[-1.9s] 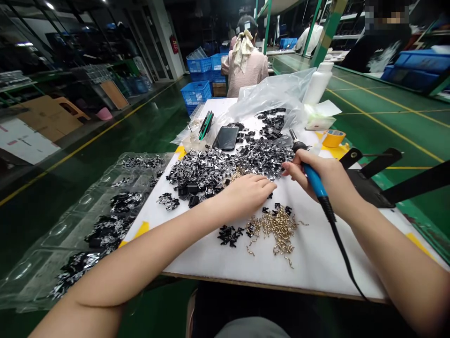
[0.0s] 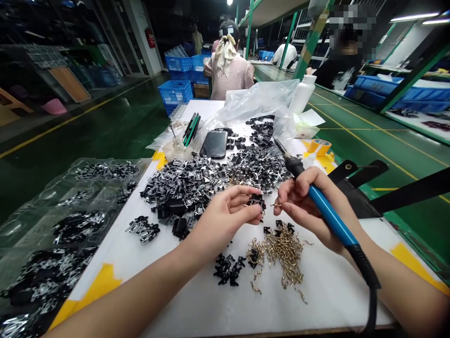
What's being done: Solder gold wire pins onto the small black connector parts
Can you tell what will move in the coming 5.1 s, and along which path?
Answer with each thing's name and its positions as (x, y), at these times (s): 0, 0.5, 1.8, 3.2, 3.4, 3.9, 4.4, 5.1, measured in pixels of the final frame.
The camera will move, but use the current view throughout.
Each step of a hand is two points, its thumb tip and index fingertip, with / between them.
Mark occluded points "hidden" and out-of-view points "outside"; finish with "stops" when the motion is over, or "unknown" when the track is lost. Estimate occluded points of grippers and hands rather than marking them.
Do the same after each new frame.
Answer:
blue-handled soldering iron: (315, 194) (311, 195) (310, 200) (311, 201) (309, 202) (309, 204) (309, 202) (314, 209)
small black connector body: (256, 199) (253, 205) (257, 201) (265, 206) (265, 205) (265, 207) (269, 212) (256, 197)
left hand: (265, 203)/(261, 195) (265, 207)/(263, 198) (263, 207)/(265, 197) (269, 217)/(264, 202) (271, 215)/(263, 201) (263, 201)/(269, 202) (268, 207)/(271, 208) (267, 205)/(256, 192)
right hand: (285, 206)/(304, 199) (283, 208)/(301, 201) (282, 212)/(301, 205) (282, 211)/(298, 206) (282, 212)/(298, 208) (279, 212)/(296, 209) (279, 210)/(294, 206) (281, 218)/(304, 215)

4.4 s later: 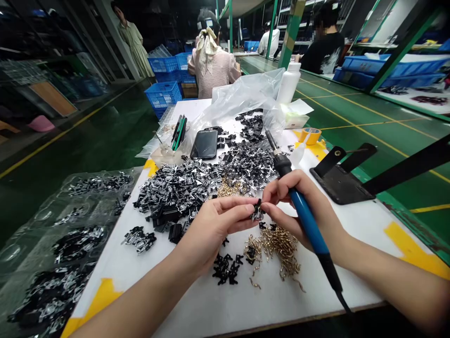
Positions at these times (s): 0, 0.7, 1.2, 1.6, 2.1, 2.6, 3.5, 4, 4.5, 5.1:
blue-handled soldering iron: (295, 196) (299, 203) (304, 202) (306, 202) (292, 214) (300, 206) (322, 213) (314, 209) (298, 218) (297, 224)
small black connector body: (257, 210) (244, 197) (256, 208) (254, 208) (249, 211) (251, 207) (262, 220) (263, 213) (250, 213) (246, 219)
left hand: (255, 205)/(260, 205) (253, 204)/(245, 190) (246, 225)/(253, 205) (250, 219)/(253, 206) (249, 218)/(255, 205) (245, 223)/(248, 220) (245, 242)/(250, 240) (247, 225)/(259, 210) (248, 219)/(257, 209) (246, 220)/(253, 208)
right hand: (267, 207)/(280, 201) (269, 215)/(289, 210) (273, 214)/(294, 211) (274, 211)/(294, 208) (271, 217)/(277, 222) (270, 216)/(288, 214) (279, 224)/(309, 222) (279, 220)/(303, 216) (271, 223)/(281, 225) (273, 227)/(282, 230)

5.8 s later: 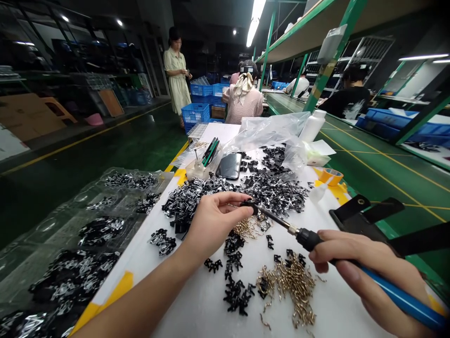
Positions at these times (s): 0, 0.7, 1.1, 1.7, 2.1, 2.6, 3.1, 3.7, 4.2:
blue-handled soldering iron: (349, 263) (349, 258) (352, 253) (283, 276) (296, 257) (328, 231) (324, 232) stops
small black connector body: (249, 207) (249, 207) (245, 196) (214, 173) (229, 181) (287, 252) (288, 257) (274, 238) (277, 236)
bent gold wire pin: hidden hidden hidden hidden hidden (295, 247) (292, 249) (284, 241) (283, 236)
left hand: (254, 209)/(249, 200) (256, 210)/(250, 202) (249, 201)/(243, 191) (217, 179)/(209, 171) (232, 187)/(227, 175) (298, 261)/(285, 242) (294, 249)/(283, 240) (279, 247)/(283, 231) (282, 246)/(284, 228)
right hand: (340, 260)/(322, 267) (333, 250)/(321, 263) (336, 249)/(313, 245) (280, 277)/(277, 282) (285, 268)/(290, 264) (302, 240)/(320, 238) (298, 247)/(319, 242) (294, 245)/(312, 243) (291, 239)/(311, 238)

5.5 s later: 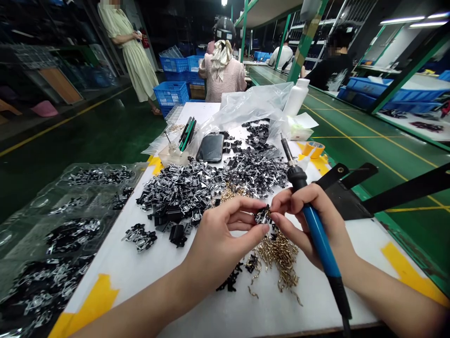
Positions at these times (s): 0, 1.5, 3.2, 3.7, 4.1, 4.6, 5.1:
blue-handled soldering iron: (309, 209) (307, 219) hidden (327, 227) (326, 226) (353, 197) (309, 204)
small black connector body: (263, 216) (261, 217) (230, 189) (229, 191) (228, 191) (242, 203) (269, 220)
left hand: (270, 225)/(265, 209) (266, 224)/(265, 205) (236, 194)/(225, 186) (235, 195)/(222, 186) (235, 197)/(215, 194) (239, 213)/(226, 222) (264, 247)/(269, 232)
right hand: (278, 218)/(295, 214) (280, 229)/(294, 228) unknown

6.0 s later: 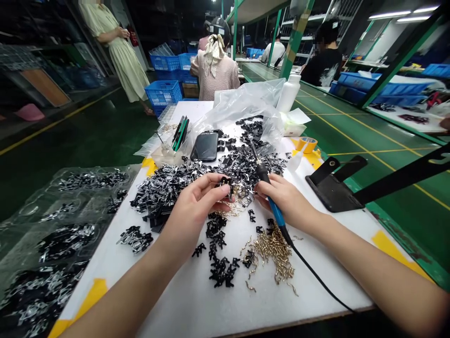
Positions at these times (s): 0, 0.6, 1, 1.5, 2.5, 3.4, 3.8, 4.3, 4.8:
blue-handled soldering iron: (272, 203) (264, 206) (262, 211) (266, 211) (263, 223) (292, 206) (290, 210) (300, 215) (289, 207)
small black connector body: (226, 185) (220, 186) (218, 184) (212, 179) (219, 180) (252, 211) (250, 215) (256, 229) (252, 220)
left hand: (231, 186)/(228, 183) (221, 183)/(218, 181) (220, 184)/(217, 180) (215, 180)/(211, 174) (224, 181)/(218, 179) (259, 216)/(255, 210) (254, 217)/(254, 217) (261, 215)/(264, 218) (252, 228)/(261, 212)
right hand: (264, 196)/(263, 201) (255, 204)/(259, 208) (255, 210)/(257, 214) (256, 209)/(258, 213) (264, 224)/(259, 227) (265, 214)/(283, 213) (265, 216)/(282, 215) (271, 223)/(291, 221) (265, 217)/(281, 213)

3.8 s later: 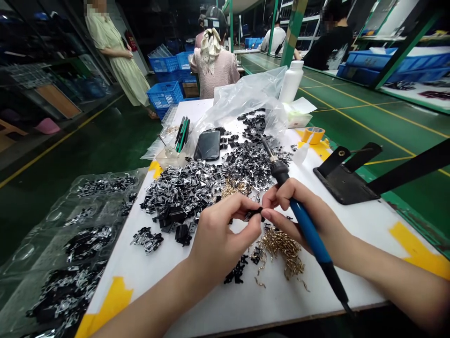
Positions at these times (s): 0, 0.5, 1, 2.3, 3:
blue-handled soldering iron: (295, 206) (306, 211) (295, 203) (321, 213) (324, 219)
small black connector body: (255, 213) (261, 226) (257, 218) (223, 190) (226, 193)
left hand: (259, 215)/(259, 214) (265, 213)/(269, 215) (257, 226)/(266, 209) (226, 196)/(208, 196) (228, 199)/(210, 205)
right hand: (270, 213)/(288, 212) (277, 220)/(297, 218) (270, 214)/(287, 210) (305, 209)/(294, 218) (314, 215)/(297, 225)

